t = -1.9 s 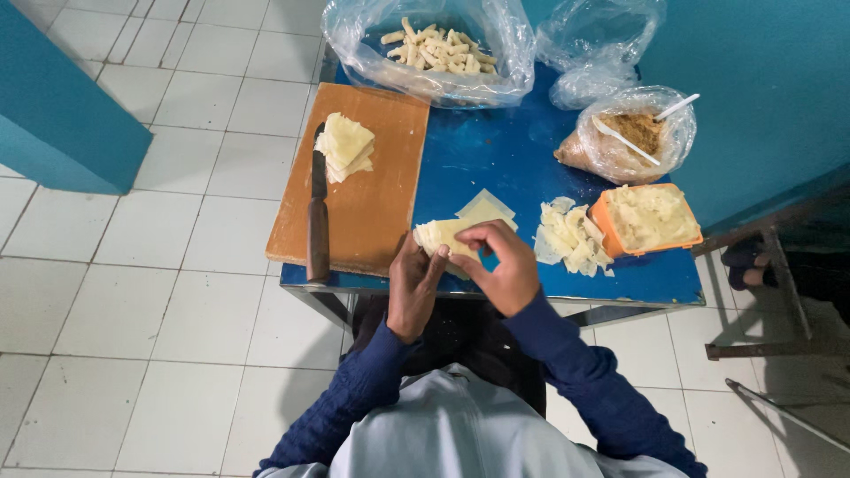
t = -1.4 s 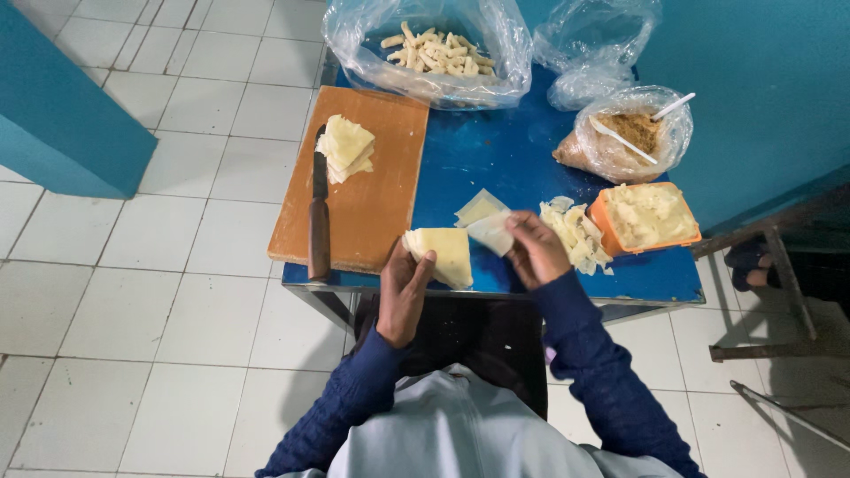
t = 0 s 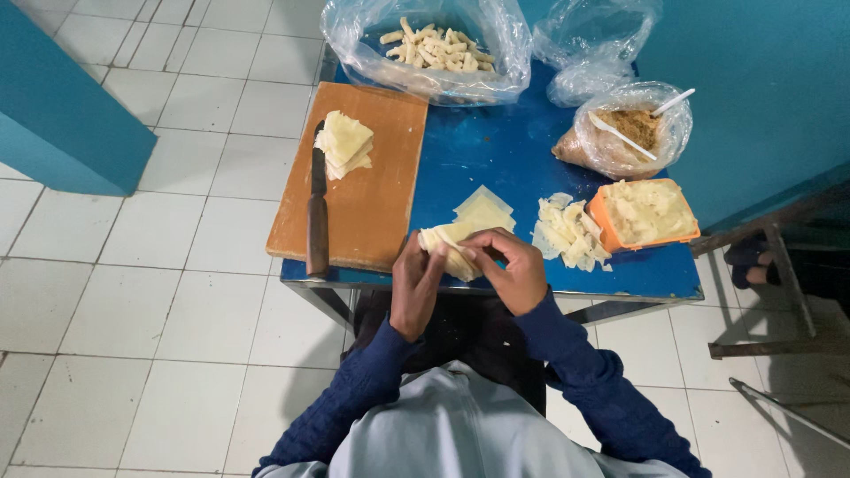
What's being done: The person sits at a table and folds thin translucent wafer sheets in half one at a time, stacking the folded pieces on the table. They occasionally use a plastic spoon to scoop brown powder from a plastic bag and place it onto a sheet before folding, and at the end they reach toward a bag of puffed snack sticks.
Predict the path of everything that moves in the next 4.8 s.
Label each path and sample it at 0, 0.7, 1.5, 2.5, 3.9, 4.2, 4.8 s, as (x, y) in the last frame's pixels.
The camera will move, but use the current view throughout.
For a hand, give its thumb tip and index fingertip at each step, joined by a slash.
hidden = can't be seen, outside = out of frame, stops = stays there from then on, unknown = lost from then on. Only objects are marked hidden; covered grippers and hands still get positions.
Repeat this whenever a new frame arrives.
stack of pale wafer sheets: (449, 248) (445, 252) (420, 245) (442, 246) (426, 244) (438, 245) (433, 248)
thin translucent wafer sheet: (457, 240) (471, 253) (483, 222) (483, 219) hidden hidden hidden
thin translucent wafer sheet: hidden hidden hidden (453, 239) (484, 237) (485, 227) hidden
thin translucent wafer sheet: hidden hidden hidden hidden hidden (448, 240) (484, 243)
left hand: (445, 246)/(447, 235) (448, 250)/(443, 233) (411, 246)/(415, 229) (440, 251)/(438, 239) (420, 247)/(418, 229) (438, 248)/(434, 232) (423, 246)/(425, 229)
right hand: (471, 252)/(467, 246) (492, 241)/(486, 240) (490, 241)/(487, 235) (457, 250)/(459, 249) (484, 266)/(483, 246) (455, 262)/(460, 250) (510, 234)/(502, 225)

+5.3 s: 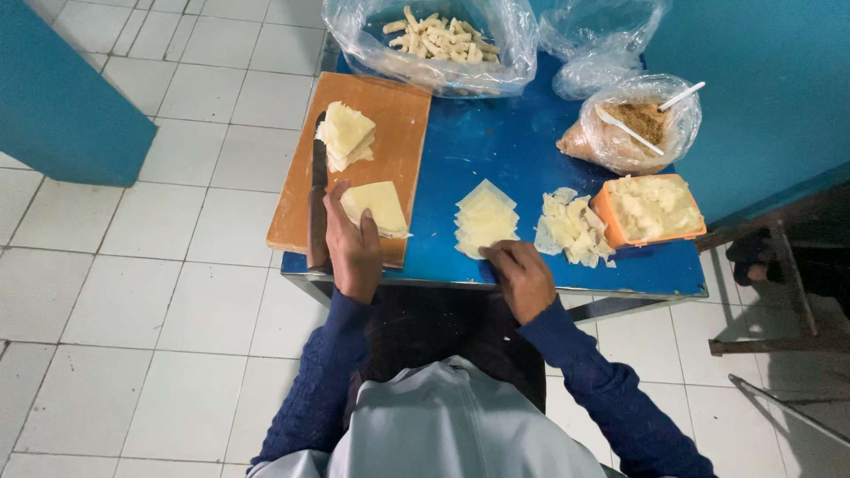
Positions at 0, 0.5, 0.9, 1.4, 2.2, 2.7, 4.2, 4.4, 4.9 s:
stack of pale wafer sheets: (376, 208) (378, 210) (408, 222) (428, 237) (436, 244) (444, 251) (365, 216) stops
thin translucent wafer sheet: hidden hidden hidden hidden (447, 245) (454, 253) (489, 255) (489, 256) (492, 261)
left hand: (363, 211)/(342, 179) (365, 215)/(342, 179) (398, 222)/(384, 208) (434, 242)/(419, 224) (443, 247)/(430, 228) (453, 253)/(436, 237) (404, 235)/(399, 202) (454, 260)/(463, 236) (479, 298)/(484, 266)
right hand: (498, 266)/(483, 249) (497, 275)/(483, 261) (419, 240)/(427, 217) (443, 243)/(448, 237) (458, 254)/(455, 246) (467, 249)/(464, 250) (497, 284)/(484, 268) (497, 287)/(484, 265) (629, 251)/(652, 228)

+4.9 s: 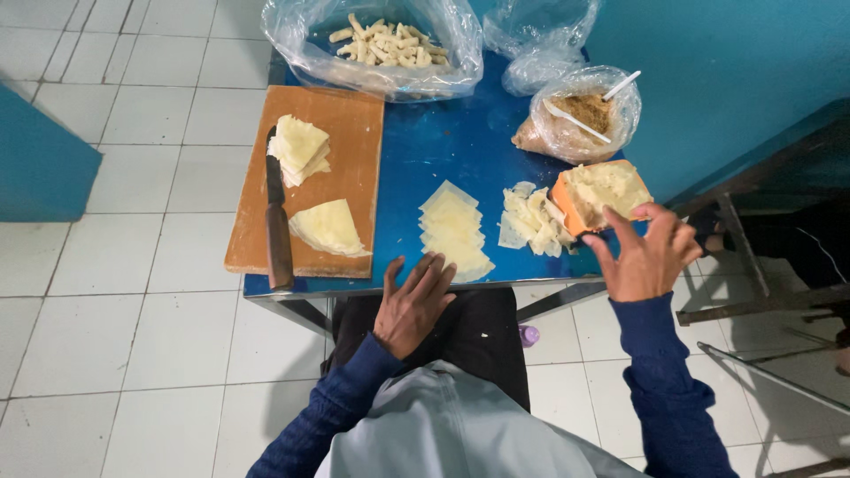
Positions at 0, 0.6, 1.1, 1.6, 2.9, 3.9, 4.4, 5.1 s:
left hand: (450, 297)/(452, 265) (448, 298)/(452, 266) (447, 297)/(441, 256) (455, 296)/(442, 261) (462, 277)/(442, 238) (452, 261)/(433, 220) (451, 258)/(432, 218) (448, 254)/(430, 213)
right hand: (586, 237)/(604, 213) (575, 240)/(591, 225) (503, 259)/(471, 238) (502, 250)/(469, 227) (493, 226)/(447, 202) (490, 208)/(442, 192) (553, 203)/(522, 159) (592, 290)/(565, 246)

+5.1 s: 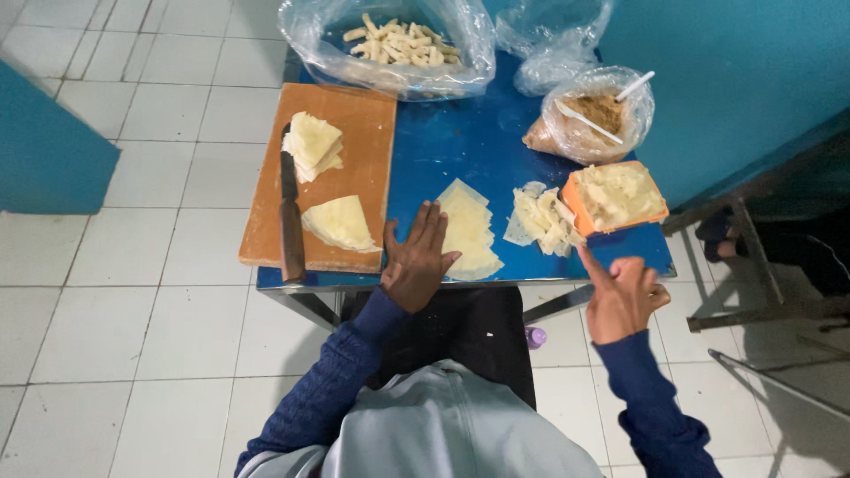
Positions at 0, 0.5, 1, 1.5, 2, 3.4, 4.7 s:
white plastic spoon: (588, 122) (588, 122) (588, 122) (629, 114) (628, 133) (491, 264) hidden
left hand: (458, 253)/(442, 212) (461, 266)/(440, 218) (457, 266)/(441, 224) (450, 272)/(433, 261) (443, 267)/(437, 260) (454, 264)/(449, 258) (471, 292)/(469, 247)
right hand: (604, 293)/(578, 247) (490, 230)/(457, 207) (619, 128)/(616, 114) (645, 121)/(642, 119) (646, 135)/(639, 131) (526, 272)/(510, 261) (503, 268)/(509, 257)

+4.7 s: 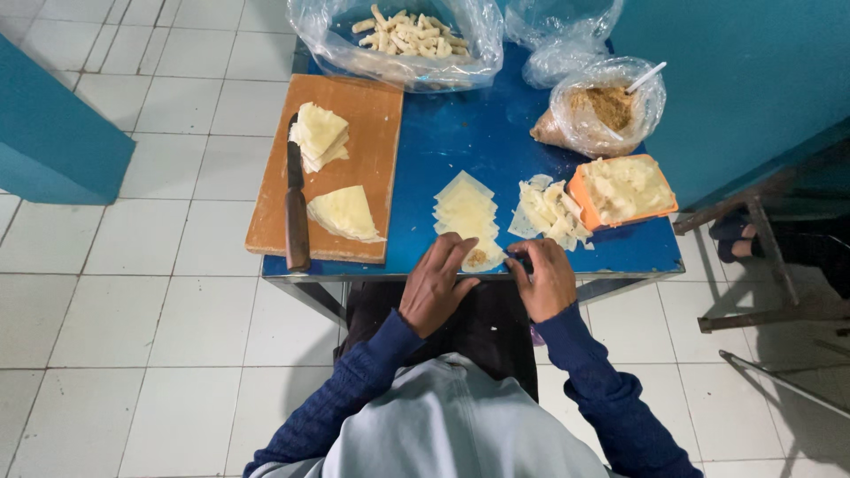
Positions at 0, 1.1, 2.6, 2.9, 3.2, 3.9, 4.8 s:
thin translucent wafer sheet: (479, 255) (474, 255) (470, 248) (469, 248) (465, 246) (459, 202) hidden
left hand: (476, 285)/(475, 240) (477, 281)/(468, 251) (471, 250)/(467, 245) (466, 239)/(460, 237) (462, 254)/(457, 237) (465, 273)/(472, 247) (467, 268)/(467, 246)
right hand: (509, 262)/(515, 251) (494, 259)/(492, 254) (479, 247)/(479, 239) (486, 251)/(479, 236) (491, 247)/(474, 223) (468, 212)/(465, 172) (521, 99)/(516, 70)

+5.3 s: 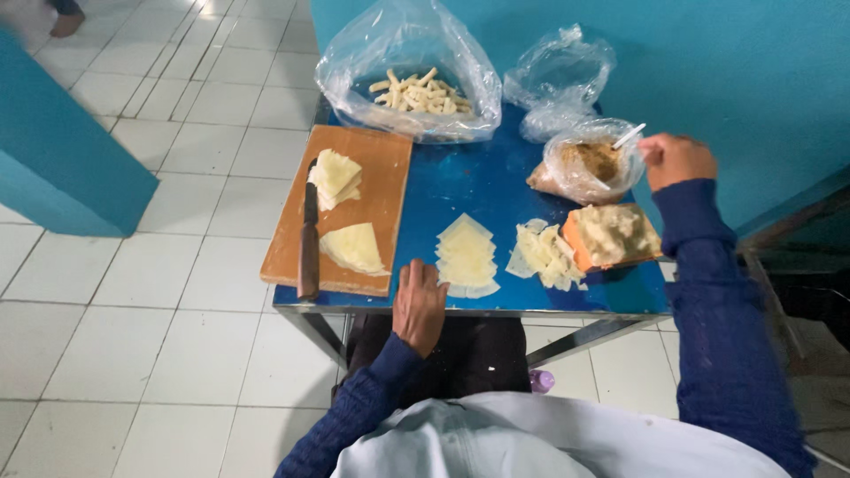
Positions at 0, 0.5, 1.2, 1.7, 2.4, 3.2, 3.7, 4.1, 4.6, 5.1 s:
white plastic spoon: (628, 137) (621, 154) (612, 175) (608, 165) (604, 155) (503, 255) (490, 281) (498, 284) hidden hidden
left hand: (446, 285)/(437, 277) (443, 283)/(439, 283) (445, 287)/(440, 272) (446, 290)/(442, 269) (445, 289)/(441, 270) (450, 283)/(440, 263) (454, 282)/(447, 256) (460, 289)/(451, 260) (467, 307)/(462, 266) (487, 313)/(485, 272)
right hand: (646, 140)/(638, 137) (640, 123)/(638, 125) (637, 172)/(636, 163) (629, 153)/(632, 146) (621, 145)/(632, 137) (541, 251)/(544, 236) (524, 279)/(533, 273) (527, 289)/(535, 285) (595, 193)/(598, 178) (498, 287)/(505, 280)

